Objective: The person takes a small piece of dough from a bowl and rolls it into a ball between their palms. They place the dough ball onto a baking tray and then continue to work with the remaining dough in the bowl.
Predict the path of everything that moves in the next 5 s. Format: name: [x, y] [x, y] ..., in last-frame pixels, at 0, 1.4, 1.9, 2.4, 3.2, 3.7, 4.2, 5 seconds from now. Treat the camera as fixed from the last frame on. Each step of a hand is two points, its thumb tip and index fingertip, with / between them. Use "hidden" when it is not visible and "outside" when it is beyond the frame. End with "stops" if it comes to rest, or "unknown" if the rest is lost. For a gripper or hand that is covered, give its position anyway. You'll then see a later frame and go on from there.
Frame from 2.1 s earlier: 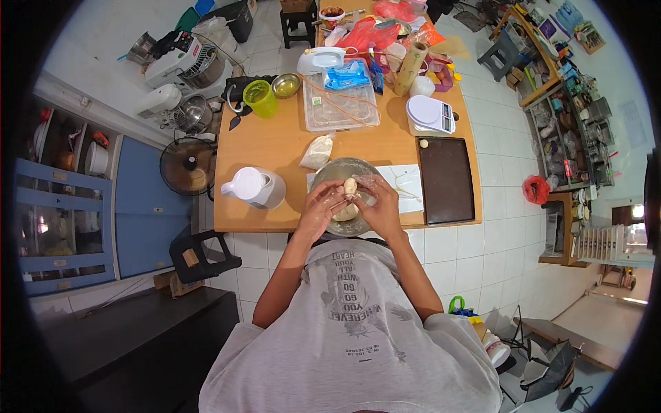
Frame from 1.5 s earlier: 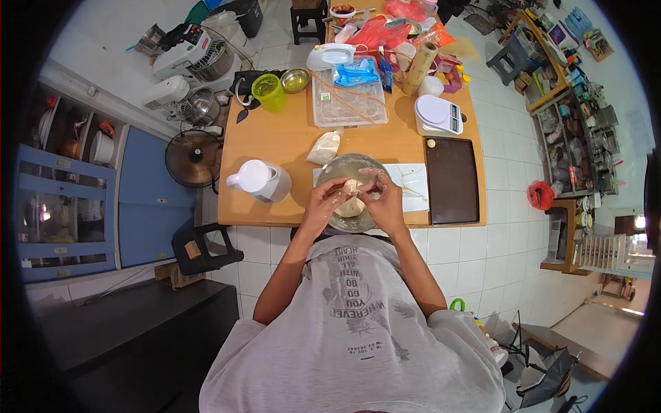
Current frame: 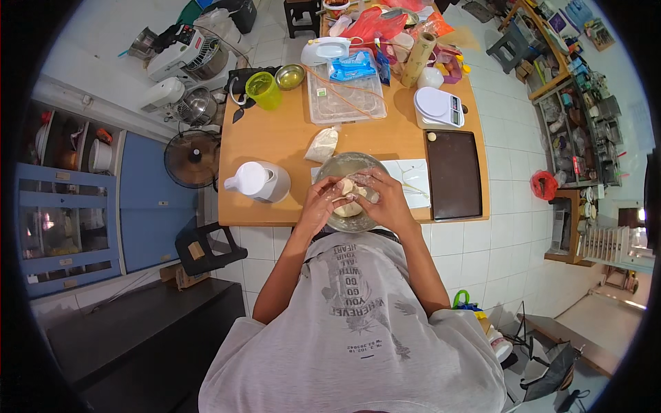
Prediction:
left hand: [338, 186]/[344, 180] [339, 179]/[352, 182] [345, 186]/[358, 190] [351, 191]/[358, 182] [343, 184]/[354, 195] [349, 186]/[358, 182] [347, 183]/[358, 200] [351, 191]/[360, 180]
right hand: [357, 196]/[355, 178] [362, 193]/[360, 179] [367, 193]/[365, 184] [365, 191]/[363, 180] [363, 197]/[361, 188] [366, 188]/[365, 180] [365, 198]/[363, 188] [372, 195]/[372, 179]

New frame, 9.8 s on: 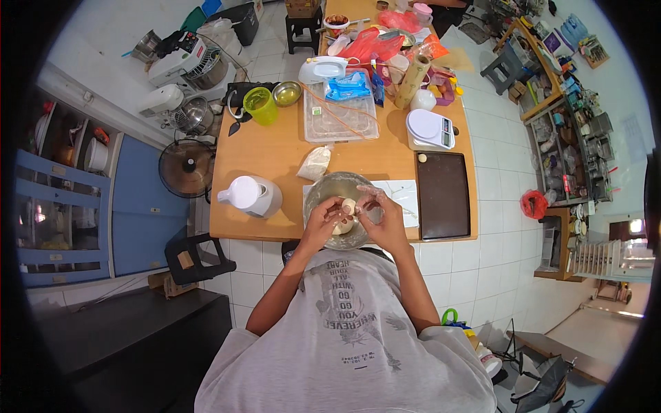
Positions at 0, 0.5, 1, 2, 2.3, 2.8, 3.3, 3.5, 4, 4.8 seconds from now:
left hand: [347, 210]/[349, 206] [338, 204]/[348, 204] [334, 207]/[348, 206] [341, 208]/[351, 207] [332, 201]/[349, 210] [337, 203]/[354, 217] [338, 201]/[352, 213] [340, 203]/[353, 212] [341, 205]/[352, 216] [337, 201]/[352, 215]
right hand: [360, 209]/[361, 188] [357, 211]/[359, 190] [356, 217]/[354, 196] [357, 215]/[358, 201] [357, 218]/[355, 199] [356, 217]/[355, 201] [358, 218]/[357, 203] [356, 218]/[357, 203] [357, 215]/[354, 197] [354, 215]/[351, 198]

